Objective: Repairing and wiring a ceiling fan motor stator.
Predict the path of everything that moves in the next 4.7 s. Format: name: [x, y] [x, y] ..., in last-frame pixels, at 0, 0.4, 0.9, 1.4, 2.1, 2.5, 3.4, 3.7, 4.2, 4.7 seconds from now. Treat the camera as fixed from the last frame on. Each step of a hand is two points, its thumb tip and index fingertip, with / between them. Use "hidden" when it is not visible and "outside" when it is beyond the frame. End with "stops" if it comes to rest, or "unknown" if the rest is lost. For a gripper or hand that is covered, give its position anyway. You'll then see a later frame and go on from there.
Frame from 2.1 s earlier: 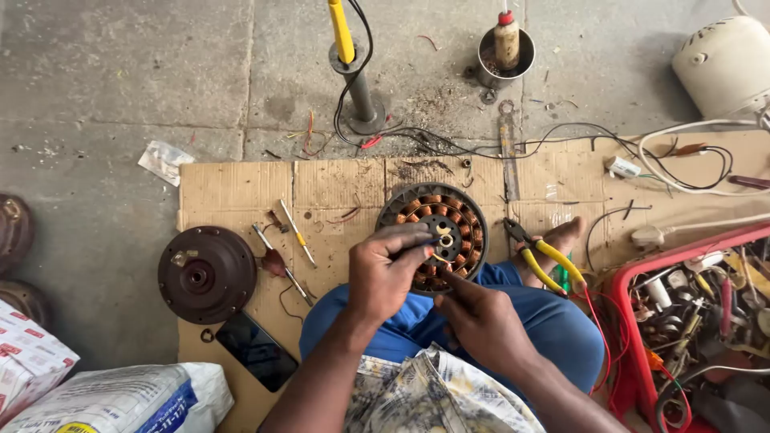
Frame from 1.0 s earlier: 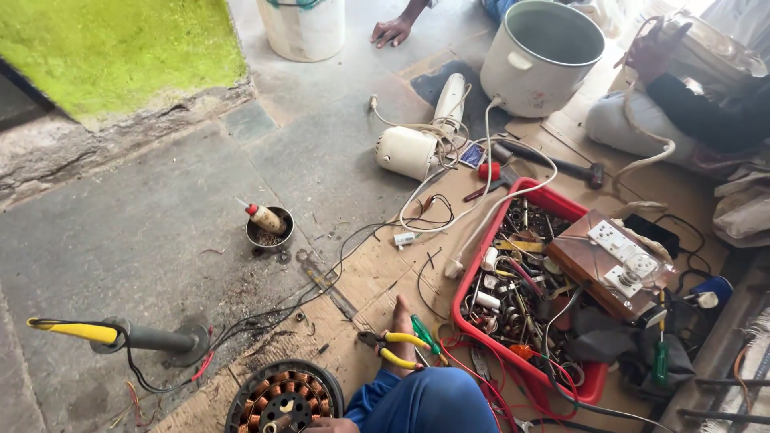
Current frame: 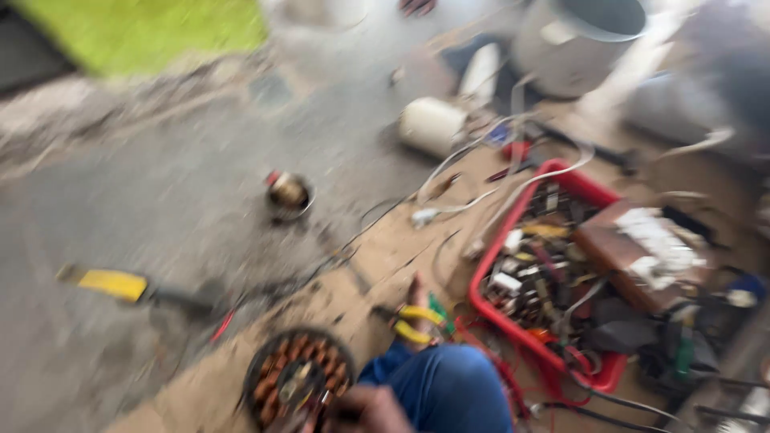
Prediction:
left hand: [307, 414]/[313, 399] [310, 394]/[309, 385] [312, 399]/[310, 382] [314, 399]/[315, 382] [315, 396]/[315, 385] [318, 394]/[319, 385] [329, 390]/[324, 383] [322, 389]/[323, 382] [325, 393]/[322, 385] [319, 397]/[320, 388]
right hand: [338, 419]/[336, 411] [344, 403]/[346, 394] [338, 392]/[332, 384] [335, 379]/[330, 370] [331, 374]/[330, 365] [345, 364]/[342, 367] [335, 389]/[332, 382] [352, 370]/[352, 376] [344, 392]/[332, 380] [352, 377]/[353, 385]

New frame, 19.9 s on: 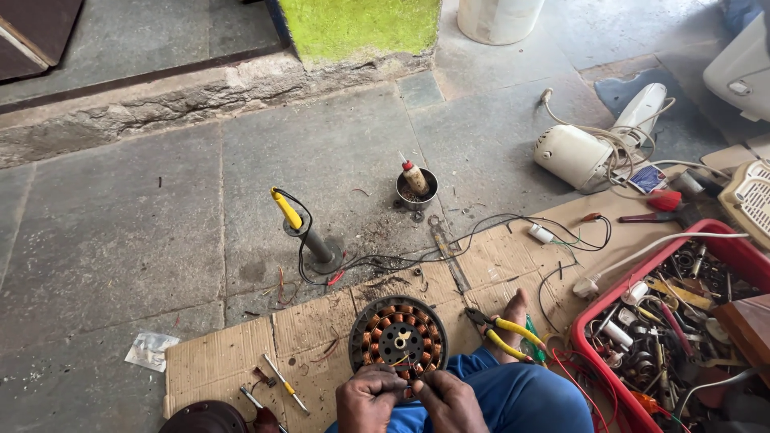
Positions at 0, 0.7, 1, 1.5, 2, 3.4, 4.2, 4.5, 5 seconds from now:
bunch of red, yellow and blue lead wires with white sleeves: [398, 363] [400, 367] [400, 365] [378, 382] [365, 382] [349, 389] [335, 371] [347, 369] [355, 374]
left hand: [404, 394]/[402, 380] [403, 397]/[403, 382] [399, 391]/[400, 385] [377, 407]/[374, 398] [314, 392]/[321, 389] [339, 395]/[341, 384] [299, 362]/[299, 349] [295, 370]/[290, 362] [346, 368]/[345, 371]
right hand: [418, 387]/[420, 383] [416, 383]/[415, 386] [421, 377]/[416, 386] [454, 402]/[452, 401] [460, 405]/[455, 398] [354, 406]/[344, 372] [416, 367]/[409, 356] [415, 385]/[411, 373] [401, 397]/[393, 379]

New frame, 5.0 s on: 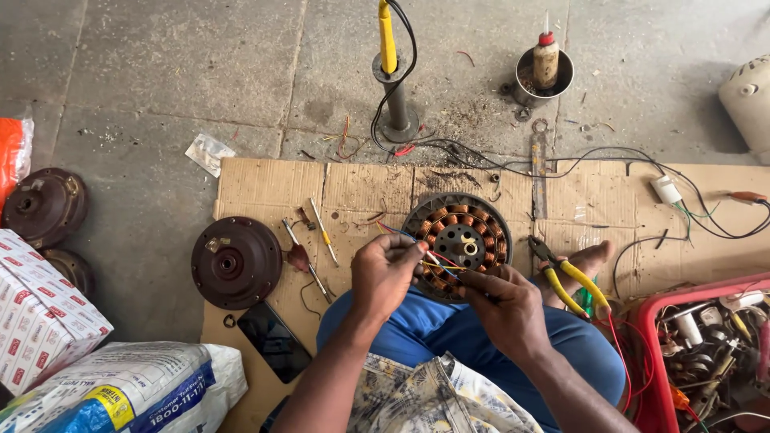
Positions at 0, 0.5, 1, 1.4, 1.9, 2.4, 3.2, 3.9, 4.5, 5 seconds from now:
left hand: [423, 246]/[419, 248] [426, 248]/[415, 232] [440, 266]/[437, 251] [439, 269]/[439, 262] [434, 265]/[433, 259] [435, 270]/[435, 263] [438, 273]/[434, 267] [438, 270]/[432, 267] [441, 269]/[437, 265] [443, 276]/[440, 266]
right hand: [466, 293]/[464, 274] [459, 302]/[454, 290] [456, 297]/[458, 279] [458, 293]/[459, 274] [459, 291]/[462, 276] [463, 289]/[467, 275] [463, 287]/[468, 274] [458, 289]/[464, 278] [455, 290]/[462, 283] [454, 290]/[461, 284]

